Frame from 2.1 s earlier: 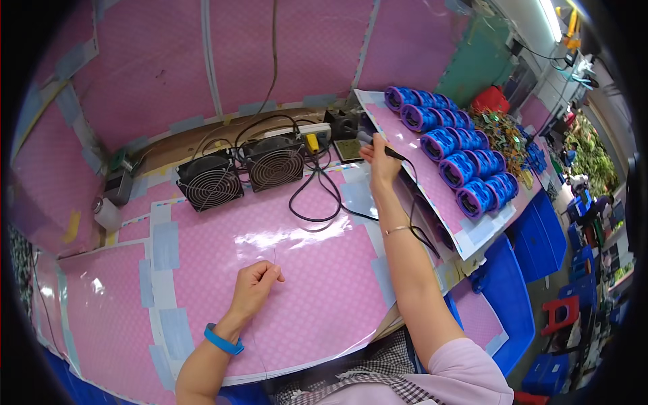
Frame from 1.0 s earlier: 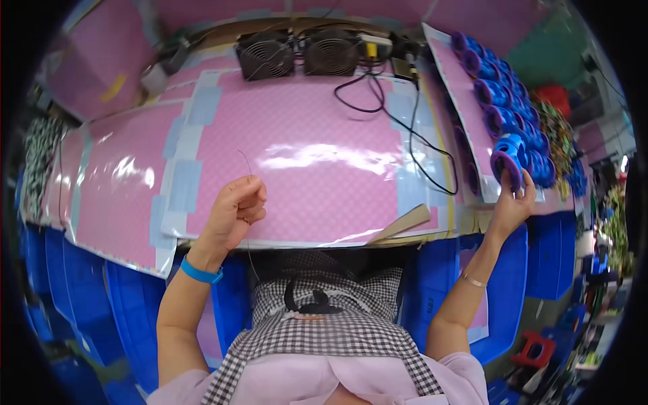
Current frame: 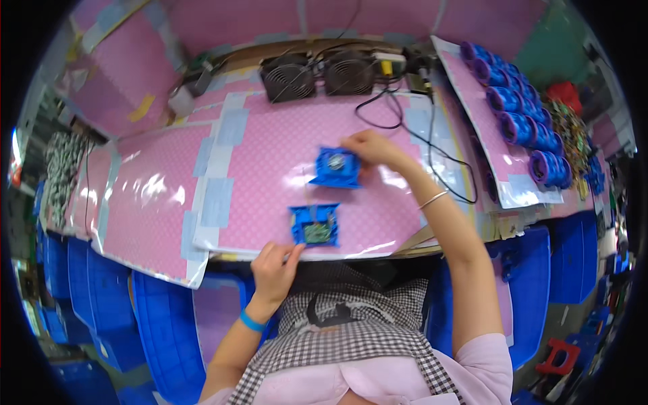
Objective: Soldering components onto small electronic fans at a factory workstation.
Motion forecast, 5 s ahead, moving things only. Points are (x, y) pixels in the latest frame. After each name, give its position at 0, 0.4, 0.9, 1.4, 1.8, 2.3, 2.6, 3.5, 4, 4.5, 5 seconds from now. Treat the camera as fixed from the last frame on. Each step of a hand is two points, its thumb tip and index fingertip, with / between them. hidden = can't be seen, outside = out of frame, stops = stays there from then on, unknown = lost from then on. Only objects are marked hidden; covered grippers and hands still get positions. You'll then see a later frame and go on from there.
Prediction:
soldering iron: (425, 79) (425, 79) (425, 79) (425, 79) (425, 79) (426, 85) (447, 114) (302, 168) (370, 200) (387, 189) (358, 209)
blue casing half with speaker: (336, 167) (291, 164) (291, 164) (291, 164) (291, 164) (291, 164) (291, 164) (292, 165) (294, 180) stops
blue casing half with circuit board: (315, 225) (292, 206) (292, 206) (292, 206) (292, 206) (292, 206) (292, 206) (288, 233) (293, 229) stops
blue casing half with speaker: (516, 126) (516, 126) (507, 132) (371, 204) (379, 162) stops
blue casing half with circuit board: (511, 134) (511, 134) (503, 147) (374, 224) stops
thin solder wire: hidden hidden (258, 228) hidden hidden hidden hidden hidden (238, 207) (261, 201) (281, 195)
left hand: (299, 248)/(291, 251) (270, 231)/(263, 235) (270, 230)/(267, 233) (361, 238)/(347, 228) (366, 242)/(352, 239) (322, 224)/(329, 229) (262, 209)/(271, 210) (278, 242)/(265, 252) (236, 209)/(237, 210) (285, 199)/(282, 202) (271, 204)/(275, 198)
right hand: (341, 143)/(343, 153) (489, 112)/(504, 101) (506, 156)/(517, 145) (396, 221)/(393, 206) (403, 127)/(405, 122) (421, 79)/(429, 80) (441, 100)/(443, 102) (320, 185)/(306, 174) (392, 215)/(380, 180) (392, 200)/(394, 180) (356, 214)/(355, 198)

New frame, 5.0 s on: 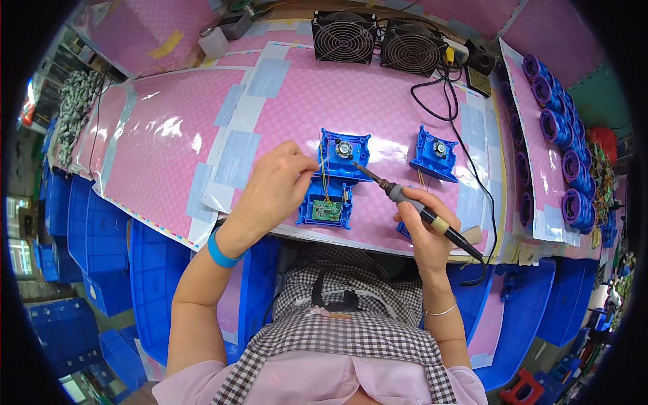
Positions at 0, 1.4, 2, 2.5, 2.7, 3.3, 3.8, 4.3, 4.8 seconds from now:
soldering iron: (415, 206) (394, 201) (396, 199) (397, 198) (397, 198) (395, 199) (396, 199) (400, 198) (403, 193)
thin solder wire: (323, 163) (332, 159) (336, 152) stops
left hand: (309, 171)/(315, 165) (316, 168)/(318, 164) (320, 162)/(325, 156) (321, 162)/(326, 157) (320, 161)/(325, 156) (326, 161)/(327, 157) (331, 156)/(331, 152) (331, 154)/(328, 151) (331, 151)/(324, 152)
right hand: (401, 205)/(404, 187) (382, 202)/(386, 185) (385, 199)/(388, 182) (385, 199)/(388, 181) (385, 198)/(388, 181) (384, 198)/(387, 181) (384, 198)/(387, 182) (385, 196)/(390, 180) (388, 192)/(393, 176)

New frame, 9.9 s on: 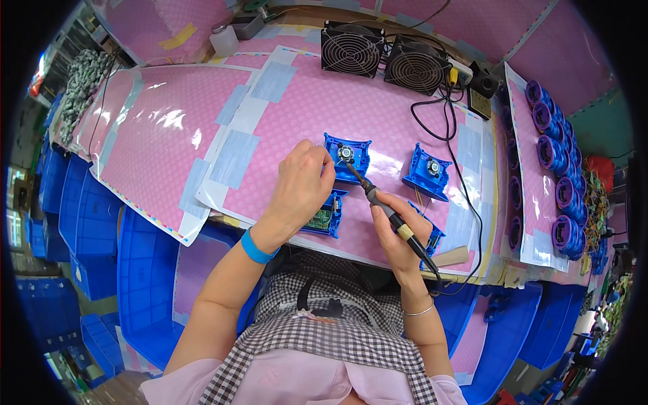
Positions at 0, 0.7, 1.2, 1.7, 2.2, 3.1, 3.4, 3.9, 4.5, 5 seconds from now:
soldering iron: (388, 212) (386, 213) (382, 213) (388, 210) (389, 210) (389, 210) (389, 210) (388, 210) (398, 200) (402, 197)
left hand: (327, 163)/(324, 164) (328, 162)/(324, 163) (328, 160)/(324, 163) (333, 157)/(328, 156) (332, 162)/(328, 160) (330, 161)/(326, 160) (332, 160)/(327, 160) (339, 157)/(333, 155) (332, 154)/(330, 151) (333, 157)/(330, 152)
right hand: (376, 208)/(381, 193) (374, 210)/(379, 195) (370, 213)/(374, 199) (374, 209)/(380, 195) (375, 210)/(381, 195) (375, 210)/(381, 195) (375, 210)/(380, 195) (374, 211)/(379, 197) (383, 199)/(387, 184) (390, 192)/(391, 179)

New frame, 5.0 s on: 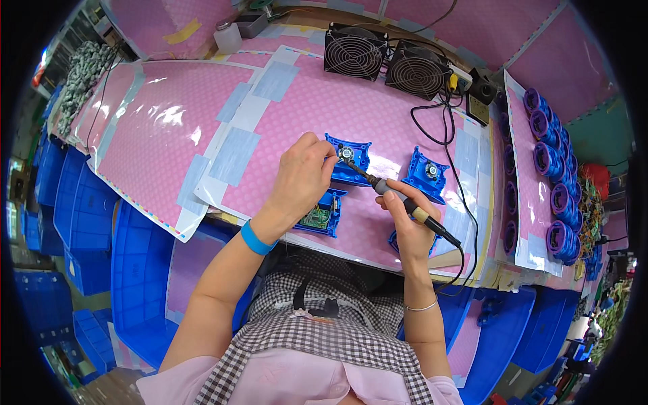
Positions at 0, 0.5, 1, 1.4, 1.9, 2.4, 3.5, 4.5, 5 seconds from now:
soldering iron: (400, 198) (411, 198) (403, 200) (398, 203) (395, 208) stops
right hand: (389, 193)/(390, 181) (403, 189)/(400, 179) (391, 194)/(391, 183) (382, 201)/(387, 188) (379, 205)/(384, 193) (375, 207)/(379, 194) (378, 205)/(382, 191) stops

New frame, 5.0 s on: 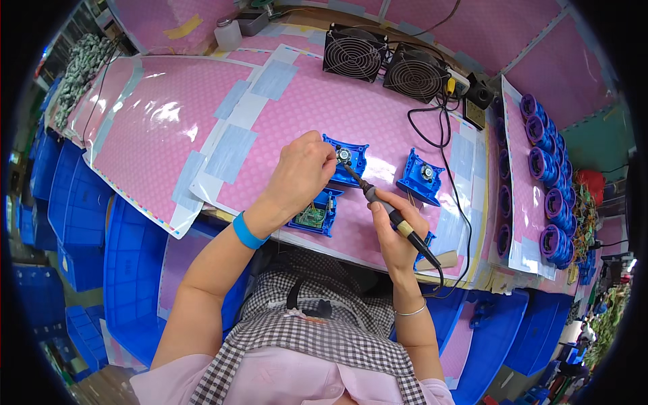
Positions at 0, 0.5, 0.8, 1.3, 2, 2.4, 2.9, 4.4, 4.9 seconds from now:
soldering iron: (388, 209) (384, 211) (392, 211) (385, 210) (414, 206) (409, 203) stops
thin solder wire: (337, 160) (340, 160) (340, 160) (339, 160) (342, 163) (353, 168) stops
left hand: (331, 159)/(329, 157) (333, 158)/(330, 156) (332, 158)/(329, 157) (330, 158)/(327, 159) (336, 163)/(332, 160) (346, 168)/(343, 166) stops
right hand: (376, 205)/(381, 192) (370, 208)/(375, 194) (377, 208)/(384, 193) (370, 208)/(375, 194) (400, 202)/(404, 188) (395, 201)/(398, 187) stops

